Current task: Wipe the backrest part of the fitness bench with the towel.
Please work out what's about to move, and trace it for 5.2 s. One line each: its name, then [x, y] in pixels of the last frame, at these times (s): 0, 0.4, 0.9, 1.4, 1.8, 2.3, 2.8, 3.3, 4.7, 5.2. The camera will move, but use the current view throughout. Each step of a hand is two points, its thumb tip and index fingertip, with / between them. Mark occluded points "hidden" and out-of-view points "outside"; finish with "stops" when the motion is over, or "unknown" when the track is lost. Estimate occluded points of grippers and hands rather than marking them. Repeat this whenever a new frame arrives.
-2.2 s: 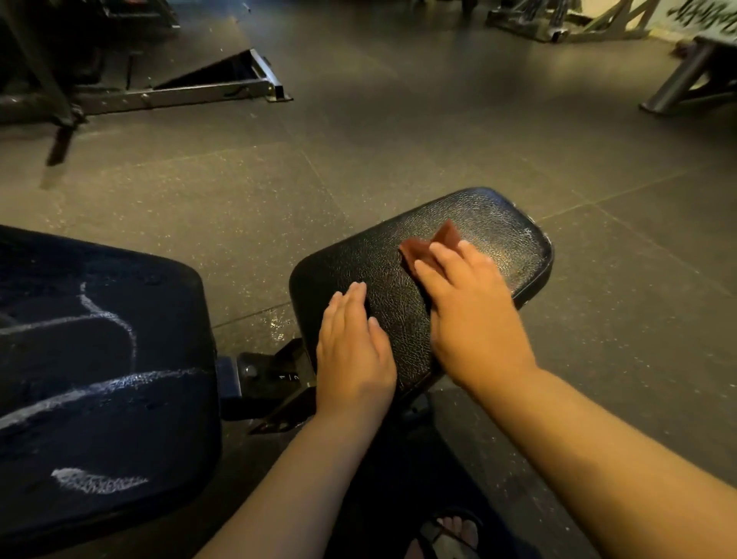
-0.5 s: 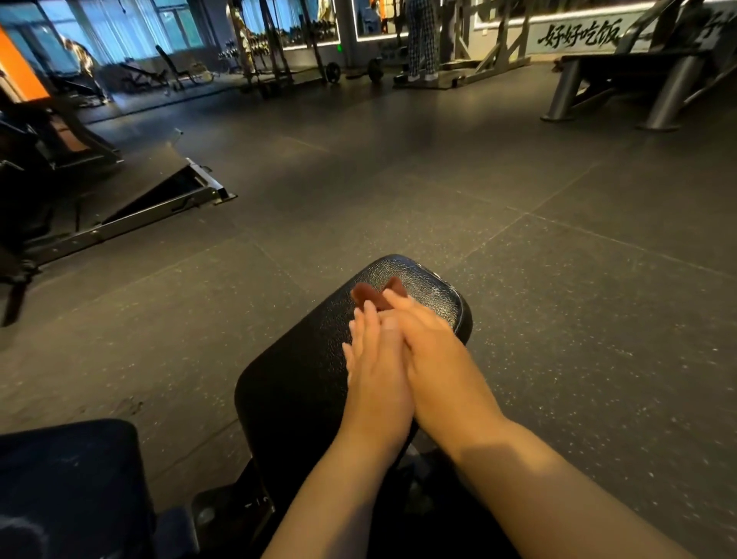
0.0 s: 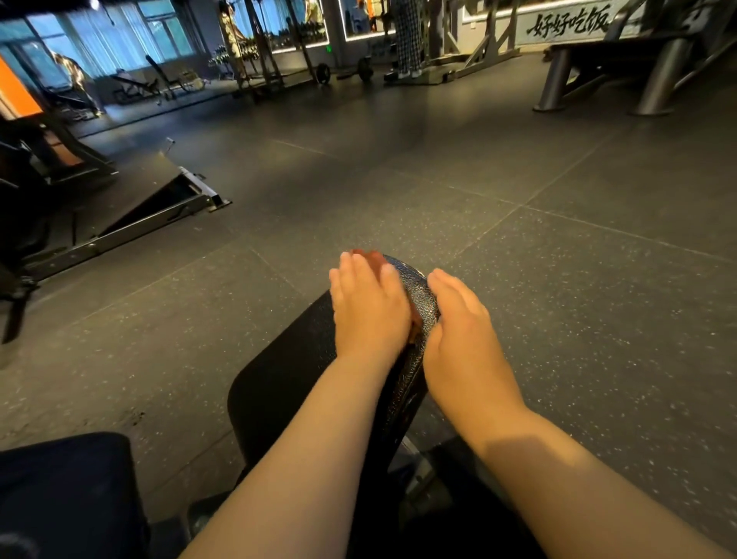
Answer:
reddish-brown towel: [377, 267] [399, 257] [442, 281] [409, 283] [431, 282] [403, 274] [423, 273] [415, 287] [288, 465] [288, 445]
left hand: [382, 269]/[364, 261] [401, 259]/[404, 256] [428, 272]/[441, 262] [391, 266]/[385, 243] [414, 266]/[411, 242] [385, 255]/[389, 240] [412, 258]/[423, 247] [419, 294]/[408, 256] [272, 473]/[240, 454] [286, 450]/[251, 430]
right hand: [447, 321]/[430, 269] [460, 331]/[433, 281] [463, 327]/[435, 283] [466, 324]/[445, 282] [464, 313]/[444, 286] [463, 319]/[440, 290] [466, 314]/[449, 285] [466, 307]/[449, 280] [364, 401]/[332, 372] [361, 407]/[328, 374]

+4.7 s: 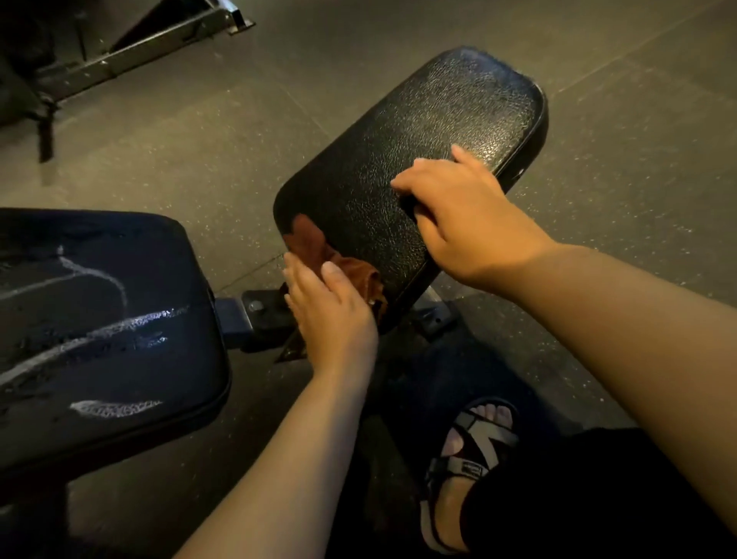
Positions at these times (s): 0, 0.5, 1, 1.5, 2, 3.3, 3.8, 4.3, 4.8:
reddish-brown towel: [337, 265] [339, 246] [413, 223] [363, 196] [352, 141] [477, 67] [469, 94] [462, 85] [476, 95]
left hand: [324, 267]/[292, 251] [339, 248]/[303, 230] [426, 250]/[395, 206] [352, 197]/[321, 174] [350, 141]/[326, 129] [441, 60]/[456, 21] [451, 68]/[453, 29] [446, 72]/[451, 31] [451, 69]/[460, 32]
right hand: [426, 206]/[394, 175] [421, 214]/[389, 177] [444, 204]/[410, 167] [447, 166]/[438, 126] [463, 146]/[466, 99] [498, 55]/[509, 23] [469, 57]/[459, 30] [468, 59]/[475, 28] [488, 76]/[485, 40]

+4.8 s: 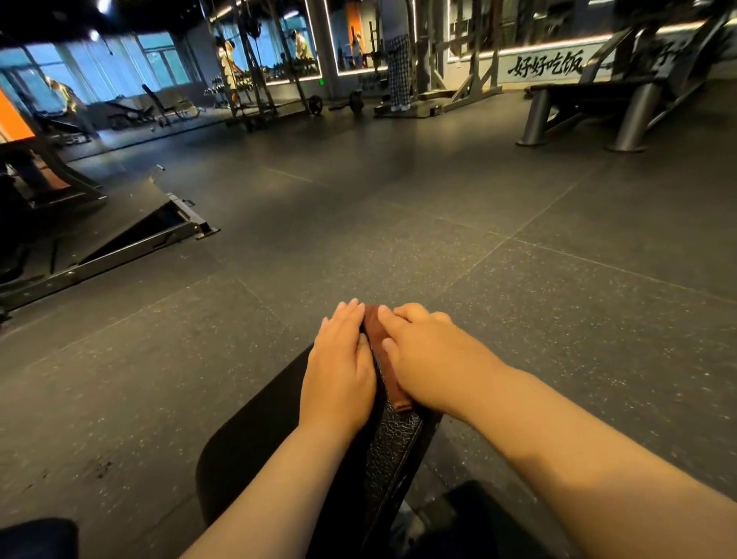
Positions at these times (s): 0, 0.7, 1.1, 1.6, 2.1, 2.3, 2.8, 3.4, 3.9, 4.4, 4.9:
reddish-brown towel: [382, 352] [389, 348] [405, 350] [417, 339] [415, 359] [420, 348] [420, 344] [434, 353] [410, 337] [393, 349] [382, 335]
left hand: [358, 332]/[362, 299] [361, 334]/[363, 301] [364, 336]/[373, 303] [361, 337]/[372, 305] [377, 329]/[382, 300] [384, 315]/[388, 293] [377, 320]/[370, 290] [376, 320]/[371, 290] [374, 320]/[358, 284] [366, 328]/[354, 288] [362, 321]/[349, 290]
right hand: [388, 341]/[382, 305] [384, 318]/[382, 311] [397, 318]/[384, 326] [395, 317]/[387, 333] [406, 335]/[388, 325] [414, 334]/[390, 321] [412, 328]/[388, 314] [423, 330]/[399, 323] [396, 313]/[375, 312] [382, 314]/[366, 303] [369, 299]/[362, 317]

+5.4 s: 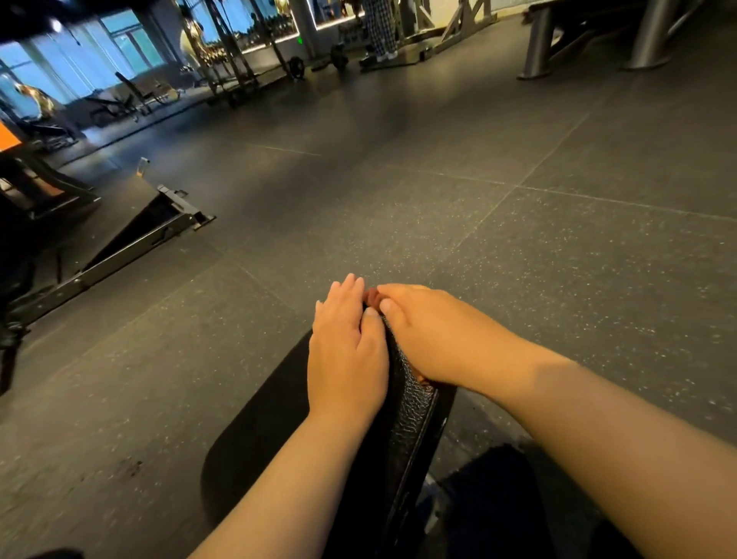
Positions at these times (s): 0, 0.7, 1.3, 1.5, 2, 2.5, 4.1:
reddish-brown towel: [378, 309] [397, 312] [354, 359] [337, 306] [295, 394] [364, 409] [440, 374]
left hand: [365, 307]/[357, 273] [344, 416]/[320, 367] [314, 519]/[293, 438] [311, 537]/[284, 453] [297, 518]/[262, 469] [337, 488]/[330, 420] [440, 450]/[408, 356]
right hand: [385, 302]/[374, 309] [380, 412]/[360, 367] [359, 392]/[342, 359] [311, 375]/[310, 339] [289, 480]/[269, 419] [365, 472]/[339, 403] [420, 403]/[448, 346]

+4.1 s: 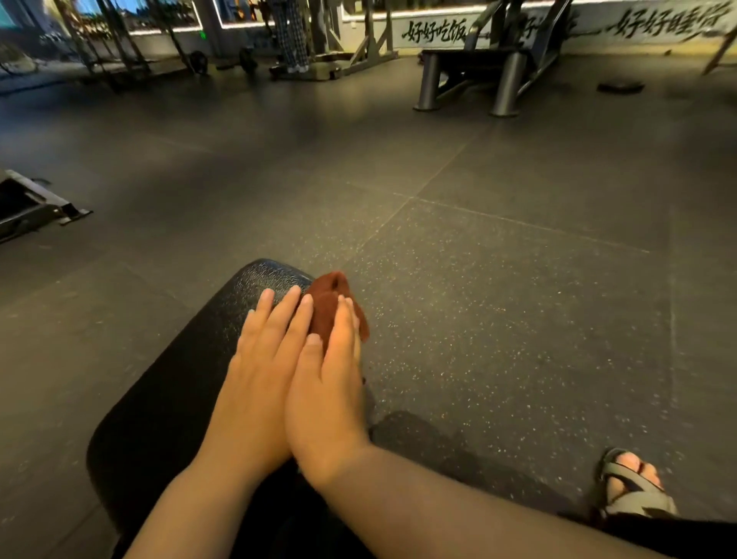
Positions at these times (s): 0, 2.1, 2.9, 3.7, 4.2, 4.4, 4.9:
reddish-brown towel: [332, 309] [309, 368] [294, 386] [258, 426] [256, 399] [266, 386] [261, 395]
left hand: [331, 365]/[306, 297] [266, 397]/[279, 356] [230, 407]/[243, 363] [179, 466]/[196, 424] [162, 477]/[188, 432] [191, 463]/[191, 420] [218, 452]/[213, 407]
right hand: [315, 331]/[339, 288] [390, 322]/[400, 290] [270, 398]/[258, 372] [223, 469]/[226, 398] [248, 367]/[245, 328] [230, 448]/[215, 410] [276, 411]/[261, 372]

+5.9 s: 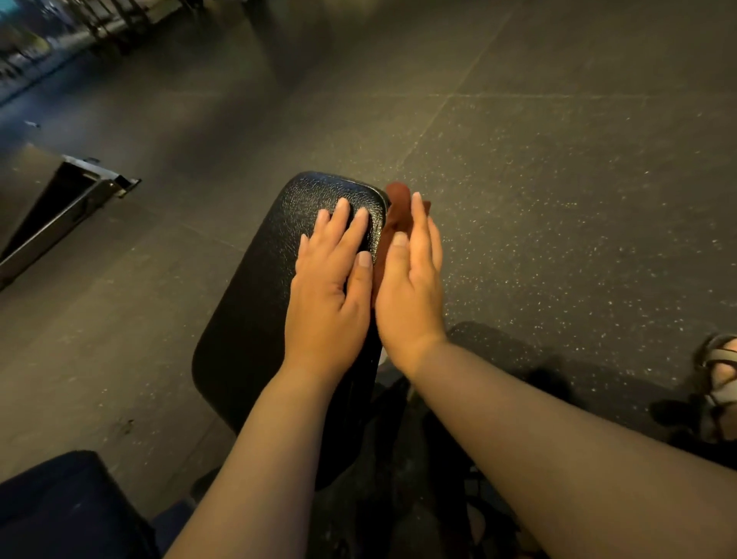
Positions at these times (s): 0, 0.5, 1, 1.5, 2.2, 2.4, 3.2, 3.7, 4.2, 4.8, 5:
reddish-brown towel: [396, 225] [396, 243] [385, 276] [380, 310] [395, 259] [369, 337] [387, 298] [380, 321] [382, 316] [383, 294] [370, 354]
left hand: [362, 253]/[361, 206] [363, 255]/[363, 208] [372, 222]/[377, 177] [367, 225]/[373, 182] [358, 269]/[360, 221] [349, 278]/[355, 232] [351, 308]/[353, 257] [348, 310]/[352, 261] [353, 331]/[354, 280] [345, 337]/[354, 285] [338, 348]/[348, 297]
right hand: [403, 234]/[417, 190] [392, 264]/[412, 218] [373, 292]/[398, 247] [373, 317]/[391, 274] [395, 276]/[410, 234] [367, 346]/[386, 298] [386, 307]/[409, 265] [371, 337]/[393, 290] [376, 333]/[394, 289] [384, 302]/[402, 254] [360, 372]/[382, 322]

